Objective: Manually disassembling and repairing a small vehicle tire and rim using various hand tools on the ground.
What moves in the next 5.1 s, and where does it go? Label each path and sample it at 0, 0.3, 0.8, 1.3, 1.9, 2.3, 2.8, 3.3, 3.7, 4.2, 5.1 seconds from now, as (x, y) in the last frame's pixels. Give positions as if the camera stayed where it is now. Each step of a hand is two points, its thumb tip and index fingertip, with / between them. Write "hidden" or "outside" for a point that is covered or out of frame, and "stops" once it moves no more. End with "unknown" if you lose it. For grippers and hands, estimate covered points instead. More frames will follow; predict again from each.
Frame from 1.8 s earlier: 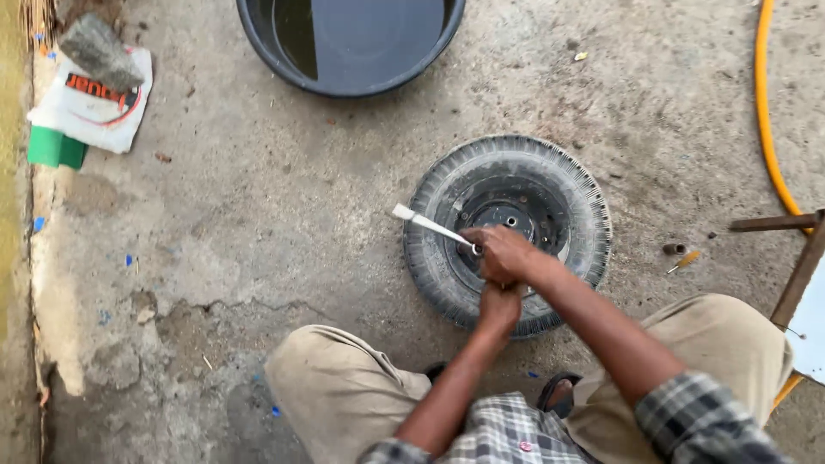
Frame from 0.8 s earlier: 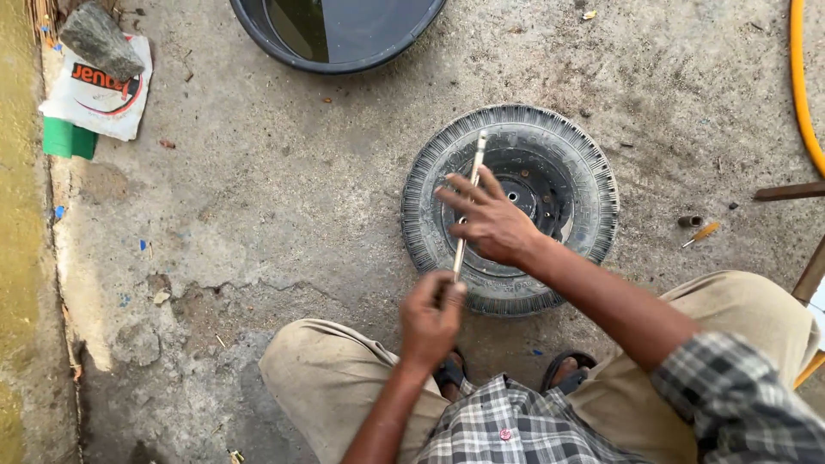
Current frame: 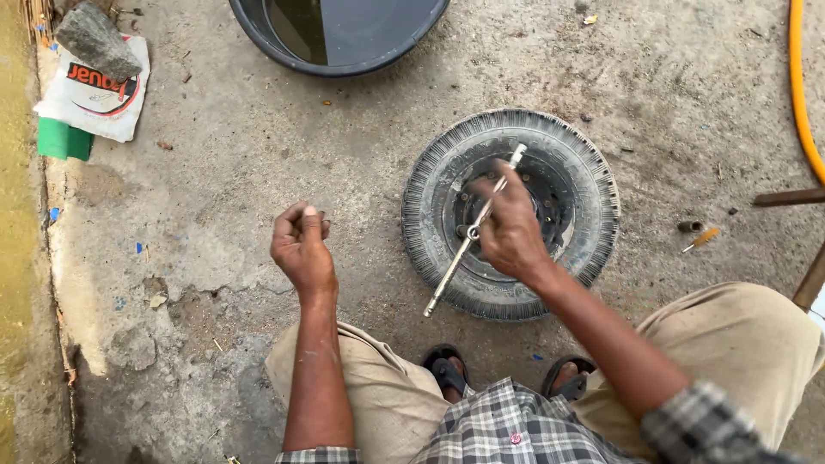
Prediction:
metal T-handle socket wrench: (473, 232) (469, 232) (467, 236) (636, 183) (668, 206) (677, 197) (661, 201) (546, 206) (566, 194) stops
small tire on black rim: (509, 214) (509, 214) (509, 214) (507, 221) (479, 221) (473, 231) (476, 232) (481, 219) (481, 219) (477, 207) (505, 203)
left hand: (310, 211)/(308, 205) (315, 207)/(315, 202) (331, 210)/(331, 204) (478, 219)/(474, 213) (485, 245)/(486, 231) (494, 264)/(482, 239) (498, 212)/(491, 213) (496, 197)/(495, 207) (436, 144)/(411, 133) (443, 184)/(409, 137) (452, 186)/(416, 139)
right hand: (478, 217)/(470, 196) (463, 244)/(451, 216) (451, 249)/(474, 185) (605, 197)/(608, 152) (657, 213)/(664, 175) (668, 206)/(676, 170) (643, 200)/(657, 160) (544, 209)/(537, 176) (546, 194)/(551, 163) (540, 189)/(540, 170) (802, 425)/(792, 395)

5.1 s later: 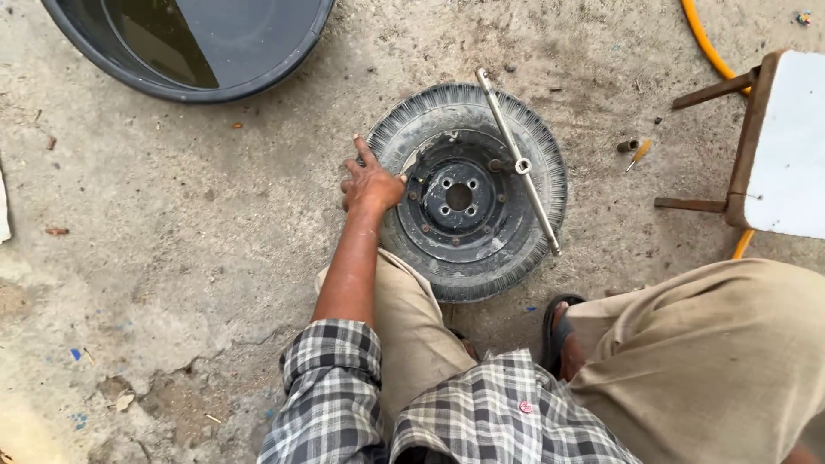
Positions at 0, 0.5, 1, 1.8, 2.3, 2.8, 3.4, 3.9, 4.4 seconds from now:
metal T-handle socket wrench: (522, 166) (522, 166) (528, 166) (526, 187) (530, 244) (512, 233) (493, 218) (512, 220) (524, 229)
left hand: (405, 179)/(351, 136) (406, 171)/(353, 129) (476, 134)/(460, 78) (511, 155)/(485, 142) (522, 285)/(510, 281) (531, 276)/(534, 265) (458, 272)/(434, 233) (489, 282)/(477, 268) (331, 277)/(316, 271)
right hand: (749, 307)/(736, 281) (652, 265)/(654, 245) (501, 235)/(514, 212) (545, 200)/(557, 201) (535, 189)/(565, 167) (449, 201)/(450, 121) (492, 216)/(484, 205) (503, 234)/(516, 201) (517, 253)/(559, 243)

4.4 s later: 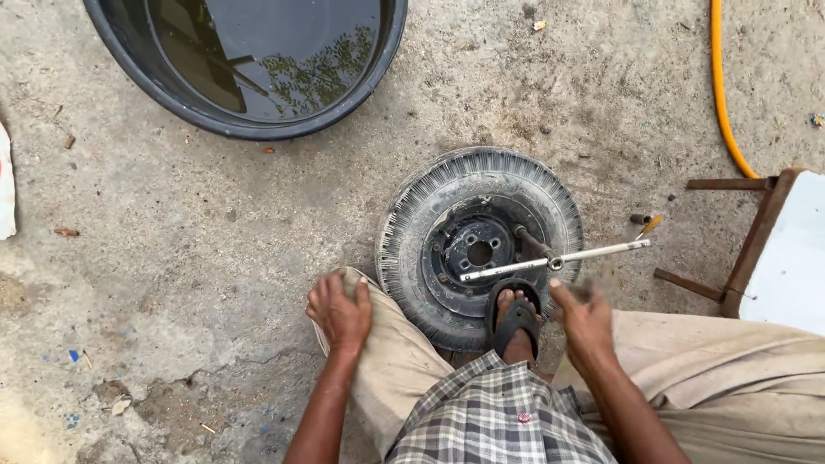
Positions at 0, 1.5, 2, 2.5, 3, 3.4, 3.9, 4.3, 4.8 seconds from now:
metal T-handle socket wrench: (556, 263) (552, 249) (553, 249) (550, 247) (553, 244) (574, 234) (545, 225) (521, 227) (530, 227)
left hand: (360, 281)/(343, 273) (365, 275)/(353, 274) (365, 275)/(352, 273) (365, 275)/(353, 273) (366, 275)/(352, 271) (366, 276)/(349, 270) (368, 275)/(354, 272) (486, 215)/(490, 179) (524, 209)/(513, 173)
right hand: (553, 287)/(584, 279) (534, 258)/(549, 235) (535, 259)/(569, 216) (539, 264)/(533, 260) (545, 267)/(551, 222) (556, 231)/(558, 227) (530, 219)/(533, 212) (504, 222)/(514, 210) (577, 231)/(550, 247)

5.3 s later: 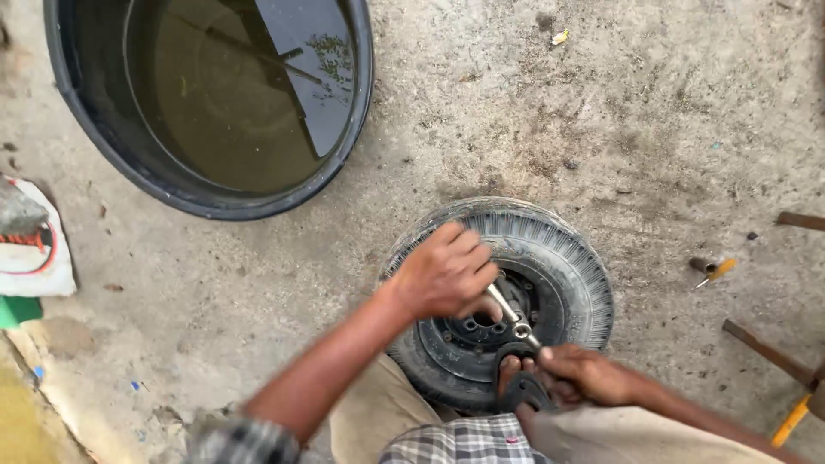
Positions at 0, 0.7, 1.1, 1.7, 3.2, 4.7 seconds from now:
metal T-handle socket wrench: (521, 330) (487, 322) (477, 340) (488, 308) (490, 315) (512, 321)
left hand: (497, 325)/(463, 282) (500, 341)/(497, 351) (515, 334)/(516, 298) (437, 314)/(405, 295) (461, 303)/(453, 262) (637, 307)/(638, 319)
right hand: (542, 351)/(554, 384) (490, 282)/(491, 213) (464, 338)/(473, 343) (533, 317)/(534, 318) (485, 335)/(494, 341) (414, 368)/(410, 352)

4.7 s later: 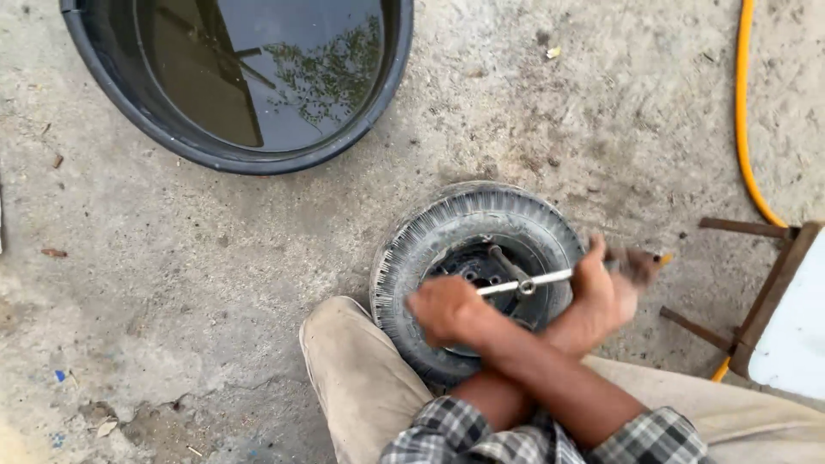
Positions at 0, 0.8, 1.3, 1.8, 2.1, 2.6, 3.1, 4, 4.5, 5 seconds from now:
metal T-handle socket wrench: (526, 286) (515, 285) (527, 295) (516, 294) (521, 271) (527, 283) (518, 286) (520, 261) (530, 286) (521, 287)
left hand: (636, 273)/(635, 285) (480, 316)/(453, 299) (531, 332)/(525, 345) (590, 290)/(593, 305) (510, 288)/(498, 248) (491, 312)/(471, 313) (596, 251)/(610, 263) (478, 267)/(458, 254) (525, 328)/(515, 350) (602, 274)/(608, 286)
right hand: (436, 330)/(429, 316) (598, 237)/(587, 236) (531, 176)/(521, 178) (399, 281)/(409, 234) (599, 286)/(588, 293) (596, 222)/(601, 224) (419, 299)/(414, 287) (614, 263)/(613, 262) (548, 190)/(548, 179) (413, 300)/(398, 248)

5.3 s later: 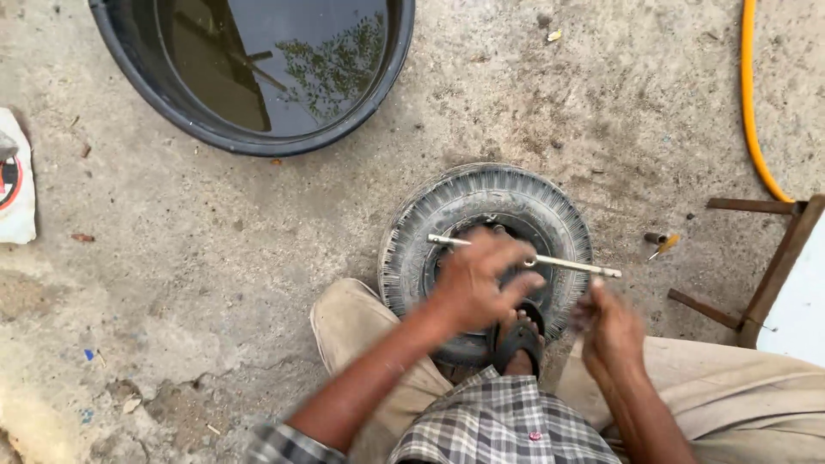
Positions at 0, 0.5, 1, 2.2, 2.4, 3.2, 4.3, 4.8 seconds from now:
metal T-handle socket wrench: (530, 259) (524, 269) (514, 270) (520, 272) (517, 265) (509, 272) (524, 257) (494, 256)
left hand: (540, 285)/(530, 259) (490, 297)/(474, 293) (596, 221)/(608, 241) (579, 236)/(597, 239) (548, 293)/(551, 288) (584, 216)/(609, 228) (535, 300)/(533, 307) (501, 303)/(499, 288)
right hand: (598, 270)/(594, 278) (601, 209)/(603, 210) (413, 302)/(390, 282) (433, 307)/(419, 283) (526, 248)/(535, 238) (431, 293)/(430, 284) (499, 261)/(501, 211) (488, 268)/(484, 231)

